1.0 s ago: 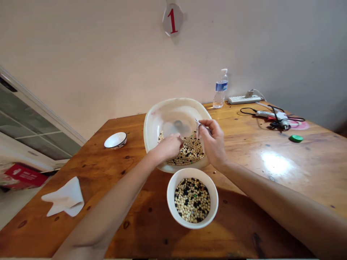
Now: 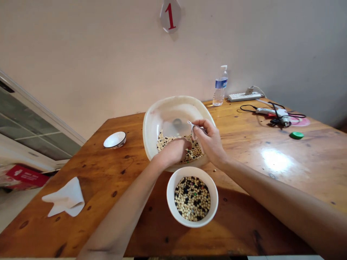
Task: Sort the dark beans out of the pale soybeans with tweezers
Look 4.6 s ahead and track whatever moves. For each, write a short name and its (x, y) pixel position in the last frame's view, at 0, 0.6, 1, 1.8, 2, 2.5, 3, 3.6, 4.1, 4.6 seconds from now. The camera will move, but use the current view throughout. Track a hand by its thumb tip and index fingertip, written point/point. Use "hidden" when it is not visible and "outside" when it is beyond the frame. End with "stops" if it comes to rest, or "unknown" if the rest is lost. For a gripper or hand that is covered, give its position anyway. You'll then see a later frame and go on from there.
small metal tweezers: (196, 126) (192, 131) (191, 131) (190, 131) (190, 132) (191, 132) (192, 130) (189, 132) stops
left hand: (183, 151)/(190, 154) (183, 133)/(184, 135) (185, 138)/(184, 143) (175, 151)/(178, 154) (176, 149)/(178, 151) (186, 135)/(186, 136) (188, 157)/(183, 162) (175, 150)/(179, 152) (180, 139)/(180, 139) (184, 139)/(185, 138)
right hand: (194, 128)/(192, 127) (189, 132)/(188, 130) (189, 131)/(188, 131) (188, 132)/(188, 132) (188, 133)/(187, 132) (189, 133)/(187, 131) (190, 131)/(189, 130) (188, 133)/(186, 132) stops

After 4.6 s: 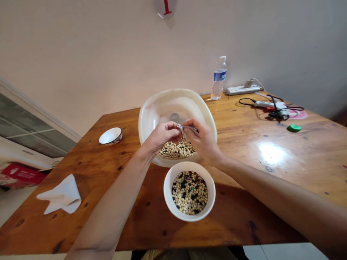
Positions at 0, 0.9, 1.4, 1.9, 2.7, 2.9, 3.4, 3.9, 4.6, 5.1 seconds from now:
left hand: (181, 133)/(182, 132) (167, 138)/(171, 140) (169, 139)/(172, 142) (179, 129)/(181, 129) (176, 144)/(181, 148) (177, 145)/(180, 149) (178, 143)/(180, 146) (178, 147)/(180, 151) (179, 128)/(178, 129) (185, 139)/(181, 143)

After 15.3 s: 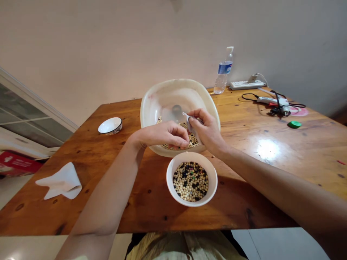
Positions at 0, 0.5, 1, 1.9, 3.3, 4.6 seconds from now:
left hand: (183, 146)/(183, 148) (176, 142)/(179, 145) (184, 123)/(184, 123) (177, 137)/(180, 140) (184, 131)/(184, 131) (184, 124)/(184, 124)

